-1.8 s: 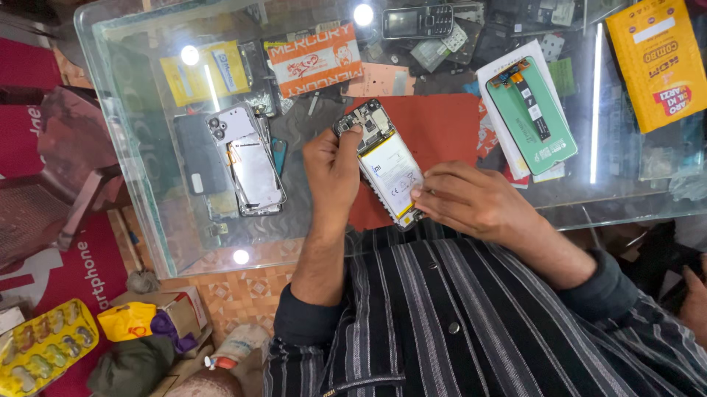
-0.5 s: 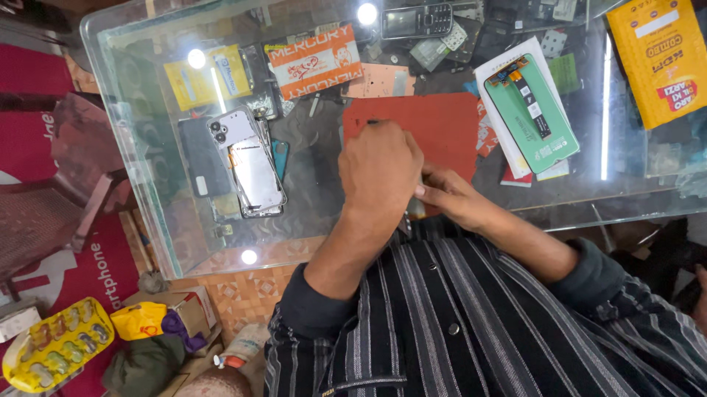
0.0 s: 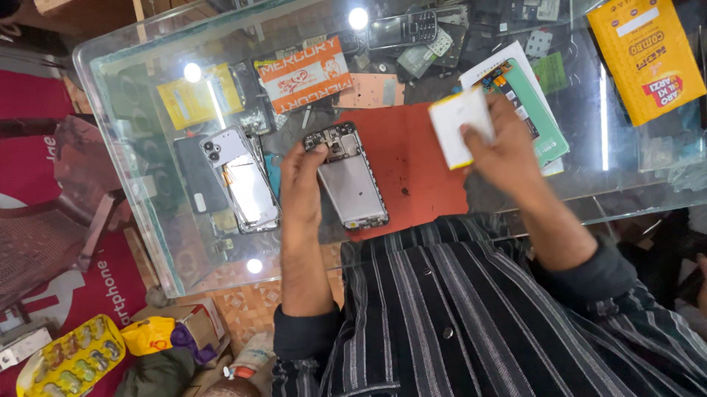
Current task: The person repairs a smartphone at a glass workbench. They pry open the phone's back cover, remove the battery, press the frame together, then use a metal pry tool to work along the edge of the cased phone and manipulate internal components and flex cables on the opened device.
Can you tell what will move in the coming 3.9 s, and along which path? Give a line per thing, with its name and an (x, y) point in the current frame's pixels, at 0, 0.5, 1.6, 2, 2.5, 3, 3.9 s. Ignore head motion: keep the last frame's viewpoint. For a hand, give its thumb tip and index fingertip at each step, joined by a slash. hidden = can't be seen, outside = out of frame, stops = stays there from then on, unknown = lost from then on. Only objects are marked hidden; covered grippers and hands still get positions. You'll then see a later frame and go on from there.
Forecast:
opened smartphone chassis: (347, 176) (380, 169) (359, 168) (356, 168) (353, 172) (354, 173) (369, 205)
white battery with yellow edges: (462, 127) (581, 59) stops
replacement screen with green backing: (530, 110) (530, 110) (524, 112) (543, 89) (532, 85) (552, 81) (481, 125)
left hand: (322, 147)/(329, 141) (372, 146)/(362, 130) (365, 164)/(342, 119) (354, 181)/(319, 124) (350, 195)/(319, 153) (352, 195)/(315, 150) (362, 225)/(348, 147)
right hand: (466, 129)/(471, 108) (583, 89)/(617, 55) (528, 168)/(572, 115) (550, 129)/(602, 78) (536, 122)/(578, 82) (575, 101)/(583, 94) (509, 121)/(475, 93)

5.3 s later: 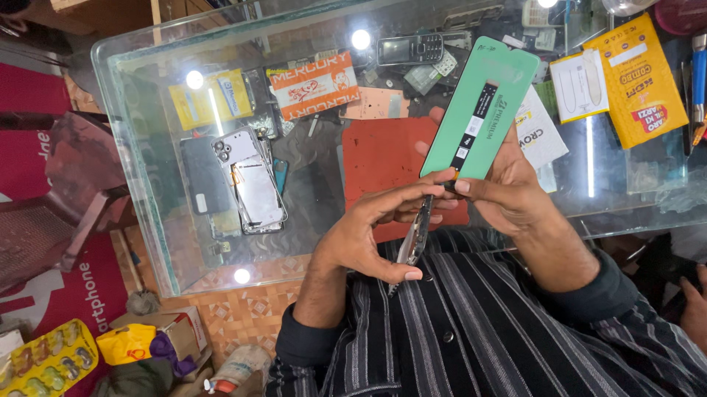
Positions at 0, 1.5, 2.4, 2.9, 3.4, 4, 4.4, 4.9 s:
opened smartphone chassis: (415, 237) (369, 212) (368, 215) (377, 217) (394, 217) (389, 212) stops
replacement screen with green backing: (479, 112) (478, 225) (489, 224) (502, 205) (477, 190) (500, 180) (501, 181) (514, 173)
left hand: (417, 277)/(438, 191) (354, 242)/(332, 149) (354, 246)/(334, 150) (369, 252)/(349, 154) (389, 254)/(366, 161) (375, 244)/(351, 153) stops
right hand: (459, 184)/(485, 89) (494, 269)/(479, 184) (506, 271)/(489, 179) (507, 263)/(504, 169) (478, 251)/(478, 166) (480, 235)/(481, 159) (476, 234)/(482, 160) (494, 209)/(486, 157)

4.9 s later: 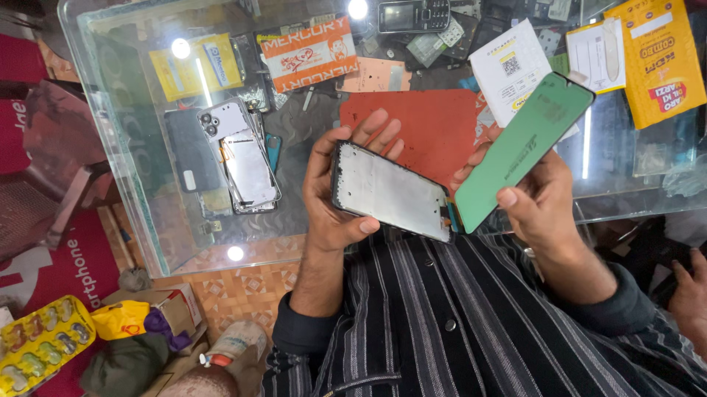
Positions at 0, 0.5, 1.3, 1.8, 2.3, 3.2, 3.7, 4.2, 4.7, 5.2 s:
opened smartphone chassis: (391, 192) (402, 193) (388, 182) (400, 190) (412, 184) (421, 142) (404, 150) (397, 156) (399, 155) (399, 151)
replacement screen with green backing: (523, 152) (488, 175) (520, 162) (492, 173) (431, 194) hidden hidden hidden hidden hidden
left hand: (375, 224)/(349, 128) (399, 228)/(374, 128) (369, 207)/(343, 111) (395, 220)/(369, 123) (428, 235)/(402, 128) (374, 155)/(367, 115) (412, 167)/(381, 115) (406, 163)/(379, 115) (408, 163)/(374, 113) (409, 157)/(384, 116)
right hand: (501, 190)/(493, 135) (468, 239)/(476, 152) (486, 214)/(491, 140) (466, 231)/(478, 148) (438, 251)/(443, 164) (458, 183)/(461, 157) (462, 182)/(452, 162) (452, 204)/(441, 175) (454, 200)/(443, 175) (451, 197)/(443, 169)

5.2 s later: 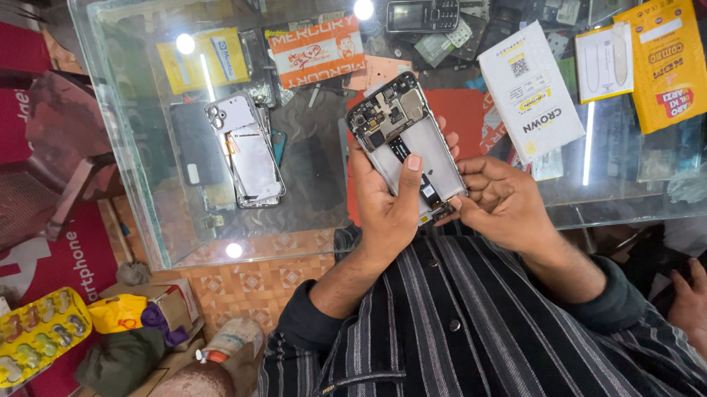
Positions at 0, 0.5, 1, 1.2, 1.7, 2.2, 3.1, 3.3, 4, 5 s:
opened smartphone chassis: (405, 149) (405, 147) (331, 163) (278, 183) (358, 191) (446, 190) (427, 155) (430, 150) (441, 163) (481, 189)
white battery with yellow edges: (604, 62) (604, 62) (604, 62) (604, 62) (605, 60) (621, 112) (460, 156) (439, 167) (461, 180) (478, 211)
left hand: (416, 155)/(392, 113) (416, 152)/(389, 110) (296, 161)/(316, 123) (261, 186)/(255, 151) (358, 205)/(354, 155) (461, 216)/(442, 142) (439, 190)/(410, 115) (440, 172)/(426, 108) (439, 155)/(444, 125) (471, 208)/(466, 170)
right hand: (455, 197)/(448, 169) (454, 199)/(448, 168) (489, 175)/(479, 167) (510, 165)/(503, 157) (587, 100)/(632, 82) (615, 114)/(619, 98) (470, 163)/(486, 138) (461, 161)/(464, 151) (497, 165)/(499, 143) (480, 193)/(490, 166)

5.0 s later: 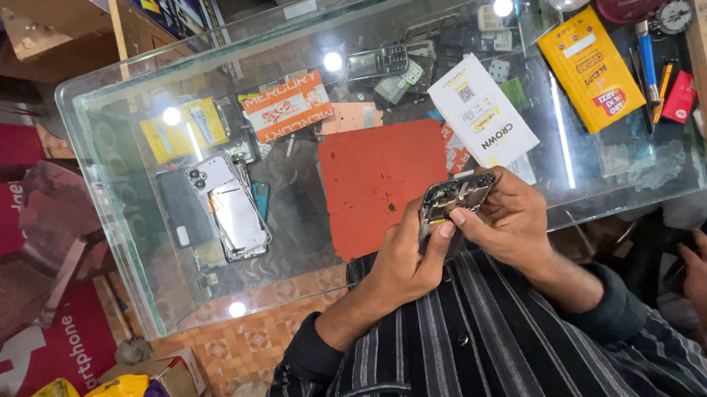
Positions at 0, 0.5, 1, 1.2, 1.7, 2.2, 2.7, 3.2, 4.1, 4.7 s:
opened smartphone chassis: (455, 207) (460, 206) (468, 214) (475, 217) (475, 221) (457, 228) (458, 230) (452, 224) (410, 197) (411, 198)
white battery with yellow edges: (442, 227) hidden hidden hidden hidden hidden hidden hidden (417, 210) hidden
left hand: (448, 226)/(438, 192) (451, 229)/(440, 193) (455, 238)/(447, 205) (457, 242)/(456, 210) (462, 247)/(452, 206) (448, 243)/(440, 227) (449, 245)/(439, 235) (445, 239)/(435, 232) (358, 174)/(395, 147) (407, 176)/(404, 175)
right hand: (457, 211)/(460, 185) (460, 215)/(465, 187) (464, 222)/(472, 201) (467, 226)/(474, 205) (466, 229)/(482, 211) (460, 238)/(474, 219) (461, 236)/(472, 221) (465, 228)/(470, 212) (422, 249)/(420, 206) (433, 196)/(433, 197)

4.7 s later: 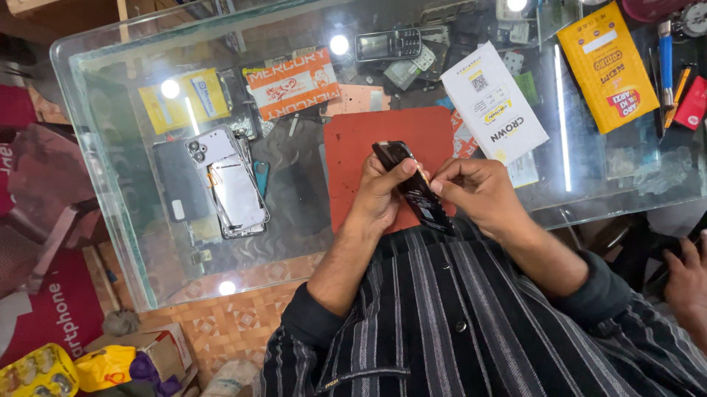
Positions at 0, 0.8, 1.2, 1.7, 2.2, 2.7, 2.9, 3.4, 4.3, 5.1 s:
opened smartphone chassis: (413, 186) (413, 186) (408, 186) (396, 189) (394, 187) (407, 191) (410, 189) stops
replacement screen with green backing: (413, 189) (412, 188) (406, 187) (394, 189) (392, 187) (406, 192) (409, 190) stops
left hand: (412, 164)/(408, 163) (413, 162)/(408, 161) (406, 162)/(402, 161) (388, 163)/(386, 162) (386, 164)/(384, 162) (406, 165)/(401, 164) (411, 163)/(406, 162) stops
right hand: (435, 186)/(436, 187) (433, 185)/(435, 186) (425, 186)/(429, 190) (410, 189)/(417, 193) (408, 189)/(417, 194) (423, 190)/(429, 193) (426, 187)/(436, 194) (430, 189)/(437, 194) stops

